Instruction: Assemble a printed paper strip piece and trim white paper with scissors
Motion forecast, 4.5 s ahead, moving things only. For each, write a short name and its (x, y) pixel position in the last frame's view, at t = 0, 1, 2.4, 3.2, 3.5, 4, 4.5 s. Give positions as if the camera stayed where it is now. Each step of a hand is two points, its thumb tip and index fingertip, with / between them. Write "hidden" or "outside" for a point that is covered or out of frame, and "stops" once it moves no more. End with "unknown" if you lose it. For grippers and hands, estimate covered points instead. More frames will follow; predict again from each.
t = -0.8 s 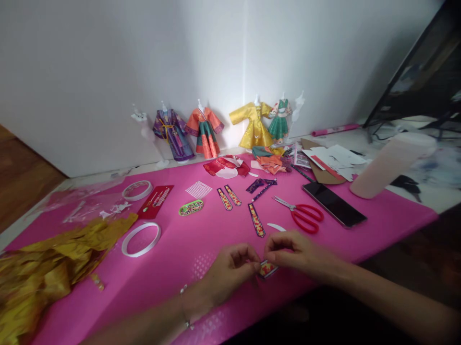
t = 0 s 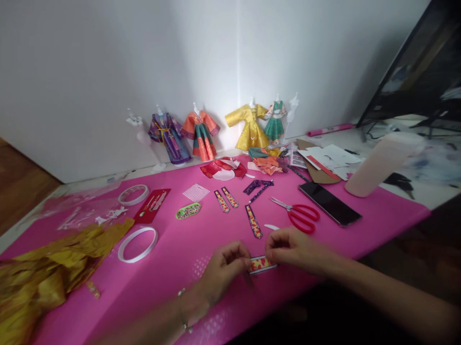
floral printed paper strip with dark border: (262, 264) (260, 265) (256, 268) (260, 274) stops
left hand: (255, 261)/(249, 268) (261, 265)/(252, 266) (266, 270)/(256, 270) (263, 264)/(252, 264) stops
right hand: (267, 258)/(270, 262) (266, 265)/(266, 270) (261, 265)/(261, 265) (261, 268)/(264, 269) stops

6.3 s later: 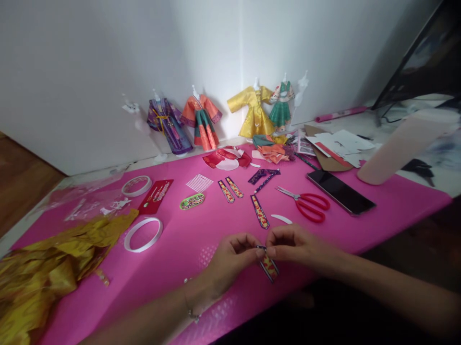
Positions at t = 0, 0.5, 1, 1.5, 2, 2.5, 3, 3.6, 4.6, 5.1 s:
floral printed paper strip with dark border: (267, 263) (268, 266) (268, 267) (268, 267) (268, 266) (264, 254) (264, 251) (263, 255) stops
right hand: (263, 259)/(271, 259) (266, 262)/(274, 263) (267, 264)/(273, 264) (266, 260)/(274, 265) (266, 258)/(270, 257) (269, 252)/(268, 262) (270, 253)/(270, 264) (266, 250)/(267, 254) (270, 254)/(268, 263) (270, 253)/(271, 264)

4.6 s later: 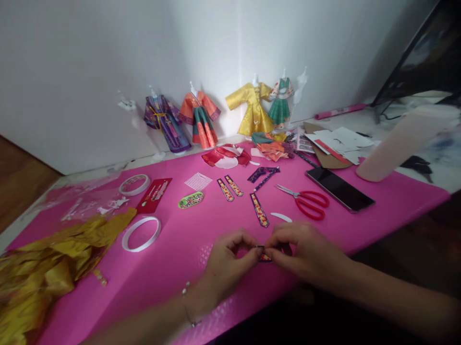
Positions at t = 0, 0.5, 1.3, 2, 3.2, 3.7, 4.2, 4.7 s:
left hand: (263, 249)/(260, 257) (261, 251)/(261, 259) (266, 251)/(260, 257) (267, 246)/(259, 250) (274, 254)/(262, 253) (278, 259)/(266, 258) (266, 244)/(260, 247) (264, 245)/(258, 251)
right hand: (269, 252)/(268, 260) (270, 251)/(270, 261) (272, 250)/(270, 259) (267, 248)/(263, 248) (265, 252)/(269, 250) (262, 249)/(267, 249) (267, 253)/(271, 256) (269, 258)/(270, 264)

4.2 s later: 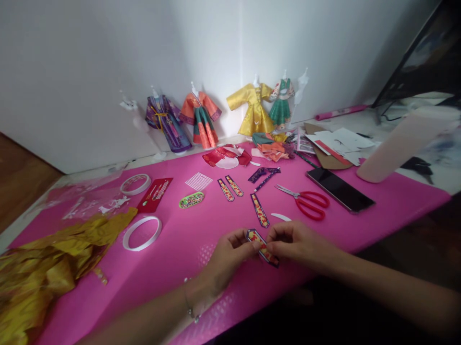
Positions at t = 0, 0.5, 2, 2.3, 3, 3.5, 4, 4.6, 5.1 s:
left hand: (266, 243)/(260, 247) (264, 245)/(258, 251) (263, 239)/(260, 243) (275, 256)/(267, 252) (274, 255)/(270, 254) (276, 258)/(269, 254) (275, 256)/(266, 254) (271, 254)/(265, 256) (272, 253)/(267, 256)

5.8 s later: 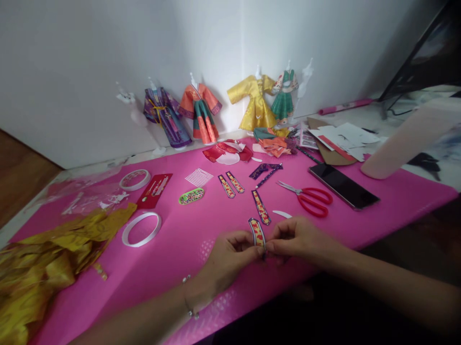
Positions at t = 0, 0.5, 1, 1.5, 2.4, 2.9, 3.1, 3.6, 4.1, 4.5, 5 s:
left hand: (274, 249)/(269, 252) (272, 251)/(268, 254) (270, 251)/(268, 255) (274, 250)/(270, 252) (270, 251)/(266, 254) (275, 252)/(266, 252) (275, 253)/(265, 252) (277, 251)/(265, 253) (276, 252)/(266, 252) (270, 244)/(260, 247) (270, 245)/(259, 249)
right hand: (260, 252)/(267, 254) (262, 253)/(268, 253) (261, 255)/(267, 257) (263, 254)/(269, 253) (260, 255)/(268, 254) (262, 252)/(269, 250) (263, 250)/(269, 248) (261, 253)/(269, 252) (262, 254)/(269, 254) (269, 240)/(273, 237) (270, 244)/(265, 251)

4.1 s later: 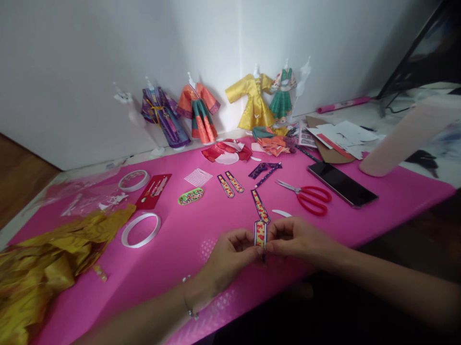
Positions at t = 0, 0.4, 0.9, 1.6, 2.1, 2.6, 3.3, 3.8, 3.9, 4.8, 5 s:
floral printed paper strip with dark border: (260, 239) (256, 236) (257, 240) (259, 243) (258, 242) (257, 241) (250, 234) (247, 229) (245, 227) (253, 233) (255, 237)
thin white tape backing strip: hidden hidden hidden hidden hidden (269, 232) (267, 216) (267, 220) (261, 240) (258, 256) (260, 259)
left hand: (275, 251)/(266, 251) (269, 244)/(260, 247) (270, 244)/(259, 248) (269, 252)/(261, 256) (271, 245)/(264, 253) (266, 242)/(260, 247) (255, 231)/(253, 235) (251, 229)/(253, 222) (249, 225)/(249, 217) (244, 217)/(241, 221) (244, 221)/(240, 224)
right hand: (261, 253)/(268, 253) (269, 239)/(273, 236) (269, 243)/(265, 250) (273, 248)/(270, 257) (277, 245)/(275, 252) (280, 233)/(277, 239) (279, 219)/(278, 224) (274, 225)/(274, 231) (272, 240)/(273, 245) (275, 256)/(271, 263) (279, 258)/(274, 265)

